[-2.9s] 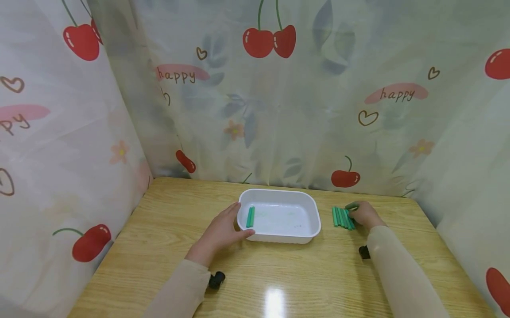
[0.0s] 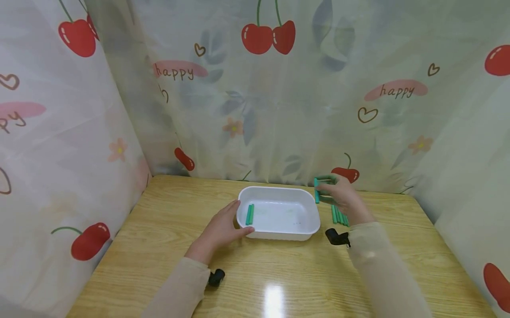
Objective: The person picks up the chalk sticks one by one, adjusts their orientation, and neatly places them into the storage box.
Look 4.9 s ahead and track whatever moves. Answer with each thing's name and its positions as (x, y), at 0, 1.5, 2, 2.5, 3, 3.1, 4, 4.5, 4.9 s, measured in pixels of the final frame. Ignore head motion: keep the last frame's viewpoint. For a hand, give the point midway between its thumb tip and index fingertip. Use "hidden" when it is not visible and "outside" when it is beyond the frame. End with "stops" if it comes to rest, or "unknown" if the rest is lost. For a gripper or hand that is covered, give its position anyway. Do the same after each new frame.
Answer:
green chalk stick: (316, 191) (269, 202) (265, 207) (262, 210) (259, 213) stops
right hand: (313, 181) (269, 194) (264, 200) (262, 203) (261, 205) (261, 205) (273, 192) (282, 189) (293, 186)

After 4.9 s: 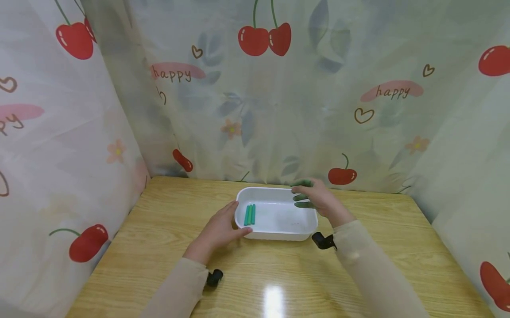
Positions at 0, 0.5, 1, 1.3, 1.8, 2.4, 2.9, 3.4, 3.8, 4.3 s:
right hand: (290, 187) (308, 186) (326, 187) (332, 191) (338, 198) (340, 204) (340, 209) (343, 211) (342, 206) (336, 196)

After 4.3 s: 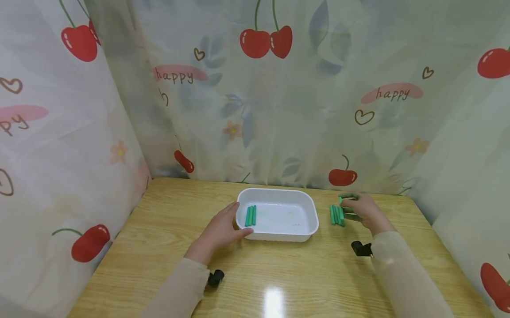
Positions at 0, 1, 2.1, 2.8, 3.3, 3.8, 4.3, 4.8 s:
green chalk stick: (341, 209) (310, 198) (272, 204) (261, 211) (259, 215) stops
right hand: (337, 197) (308, 189) (272, 195) (261, 205) (260, 205) (262, 201) (274, 195) (289, 191)

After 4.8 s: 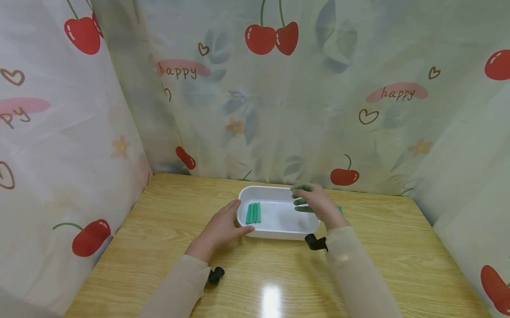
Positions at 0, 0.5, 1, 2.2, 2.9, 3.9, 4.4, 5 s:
green chalk stick: (341, 210) (341, 210) (341, 210) (341, 210) (344, 217) (346, 214) (336, 201) (319, 197)
right hand: (291, 189) (309, 189) (328, 193) (338, 205) (340, 209) (339, 204) (331, 194) (314, 187)

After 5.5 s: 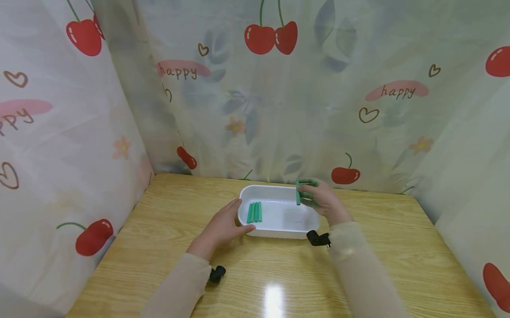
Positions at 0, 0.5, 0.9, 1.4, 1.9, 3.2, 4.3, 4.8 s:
green chalk stick: (298, 193) (283, 195) (275, 200) (269, 205) (268, 210) (263, 212) stops
right hand: (295, 184) (282, 187) (274, 192) (269, 199) (269, 204) (276, 193) (305, 188) (324, 187)

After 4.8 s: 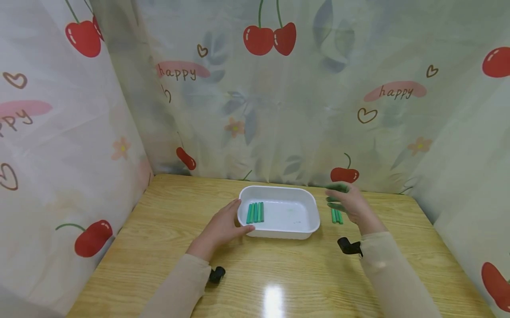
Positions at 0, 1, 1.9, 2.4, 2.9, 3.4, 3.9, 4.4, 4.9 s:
green chalk stick: (340, 217) (340, 217) (340, 217) (340, 215) (342, 215) (343, 218) (344, 212) (342, 203) (329, 198)
right hand: (323, 187) (337, 197) (337, 204) (336, 206) (338, 208) (338, 210) (339, 204) (336, 195) (325, 190)

